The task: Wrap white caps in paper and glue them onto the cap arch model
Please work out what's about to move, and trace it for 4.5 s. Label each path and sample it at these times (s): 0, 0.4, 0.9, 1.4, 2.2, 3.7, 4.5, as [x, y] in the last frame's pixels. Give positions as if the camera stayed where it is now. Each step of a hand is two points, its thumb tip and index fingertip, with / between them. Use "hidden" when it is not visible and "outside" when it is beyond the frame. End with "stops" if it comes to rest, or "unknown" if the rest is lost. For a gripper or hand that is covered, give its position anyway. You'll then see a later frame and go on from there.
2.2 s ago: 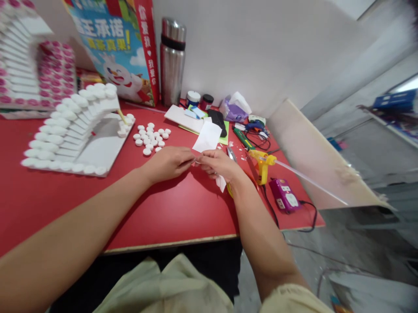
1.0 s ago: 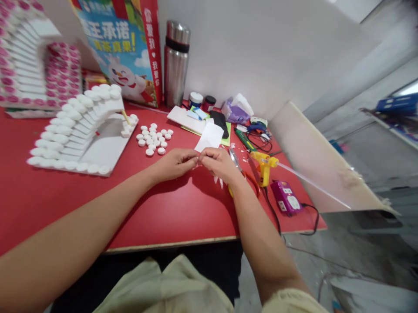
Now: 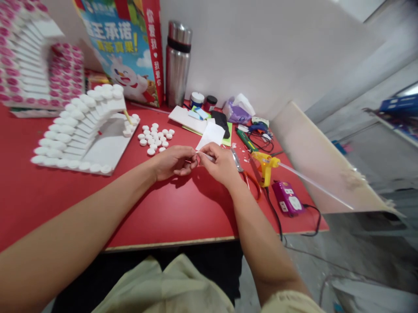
white paper strip: [205, 156] [211, 174] [208, 175] [207, 175] [205, 175] [210, 173] [207, 172]
left hand: [197, 154]/[194, 161] [195, 155]/[193, 161] [191, 158]/[191, 159] [195, 158]/[195, 159] [197, 152]/[199, 156] [197, 151]/[202, 156] [195, 146]/[200, 149]
right hand: [198, 154]/[200, 157] [198, 152]/[201, 157] [193, 147]/[199, 155] [192, 149]/[197, 156] [194, 147]/[198, 154] [196, 148]/[197, 154] [203, 137]/[198, 149]

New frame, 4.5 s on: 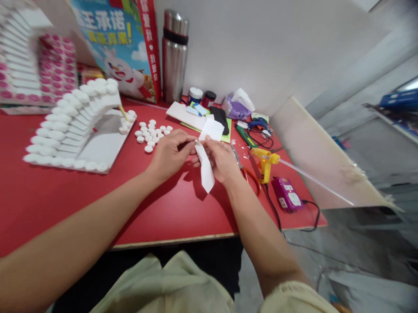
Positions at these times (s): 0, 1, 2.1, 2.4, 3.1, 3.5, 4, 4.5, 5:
white paper strip: [206, 169] [203, 171] [208, 171] [211, 167] [212, 165] [206, 170] [209, 169] [209, 169] [210, 161]
left hand: [194, 142]/[199, 146] [194, 143]/[200, 146] [196, 145]/[201, 149] [196, 142]/[197, 143] [197, 145]/[198, 145] [196, 143]/[199, 148] [198, 146]/[203, 150] [200, 148]/[204, 148] [198, 144]/[201, 145]
right hand: [201, 134]/[196, 146] [195, 142]/[197, 147] [201, 139]/[200, 147] [204, 143]/[195, 147] [194, 145]/[200, 149] [196, 143]/[199, 150] [197, 142]/[199, 151] [198, 147]/[199, 150] [207, 141]/[195, 148]

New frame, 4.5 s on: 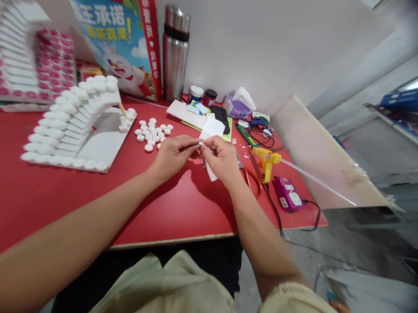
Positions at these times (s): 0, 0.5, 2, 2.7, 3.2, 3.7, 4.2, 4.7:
white paper strip: [210, 169] [211, 160] [211, 164] [210, 161] [210, 158] [212, 159] [204, 151] [203, 146]
right hand: [199, 146]/[200, 149] [208, 140]/[196, 147] [201, 139]/[204, 144] [199, 142]/[203, 148] [217, 126]/[201, 144] [203, 140]/[198, 144] [197, 143]/[203, 148] [198, 145]/[200, 150]

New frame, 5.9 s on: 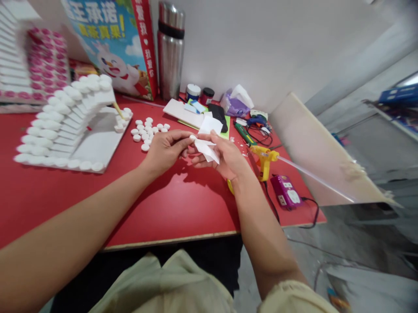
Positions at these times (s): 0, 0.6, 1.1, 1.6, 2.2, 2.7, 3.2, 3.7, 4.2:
white paper strip: [206, 150] [203, 145] [202, 150] [201, 151] [206, 152] [201, 144] [194, 145] [196, 145] [202, 148]
left hand: [196, 139]/[196, 140] [202, 142]/[196, 142] [201, 151]/[192, 148] [199, 145]/[200, 143] [197, 144]/[200, 142] [203, 144]/[200, 141] [201, 147]/[191, 144] [199, 148]/[200, 144] [197, 141]/[199, 141]
right hand: [206, 130]/[196, 140] [195, 140]/[197, 148] [193, 147]/[196, 154] [197, 137]/[198, 148] [203, 136]/[197, 145] [196, 142]/[200, 149] [197, 146]/[193, 149] [195, 144]/[196, 151] [206, 132]/[193, 142]

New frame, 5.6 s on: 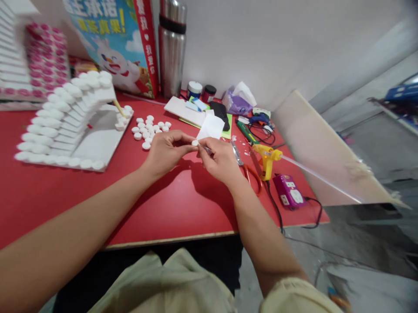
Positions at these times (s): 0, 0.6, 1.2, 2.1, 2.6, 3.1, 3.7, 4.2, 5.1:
right hand: [199, 147]/[196, 153] [198, 149]/[194, 157] [194, 148]/[197, 154] [203, 134]/[199, 144] [197, 141]/[198, 148] [200, 143]/[198, 148] [198, 146]/[194, 152] [198, 148]/[196, 158] [207, 142]/[203, 140]

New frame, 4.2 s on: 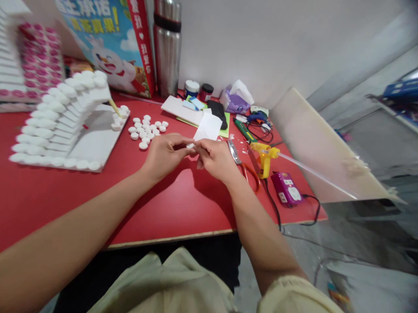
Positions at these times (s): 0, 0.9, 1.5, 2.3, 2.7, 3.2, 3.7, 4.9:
yellow hot glue gun: [265, 155] [265, 155] [265, 155] [265, 155] [265, 155] [264, 153] [265, 150] [234, 164]
right hand: [195, 147]/[193, 157] [203, 141]/[199, 139] [200, 141]/[197, 140] [193, 148]/[194, 151] [197, 142]/[200, 150] [260, 165]/[265, 165] [257, 154]/[260, 158] [225, 167]/[227, 185]

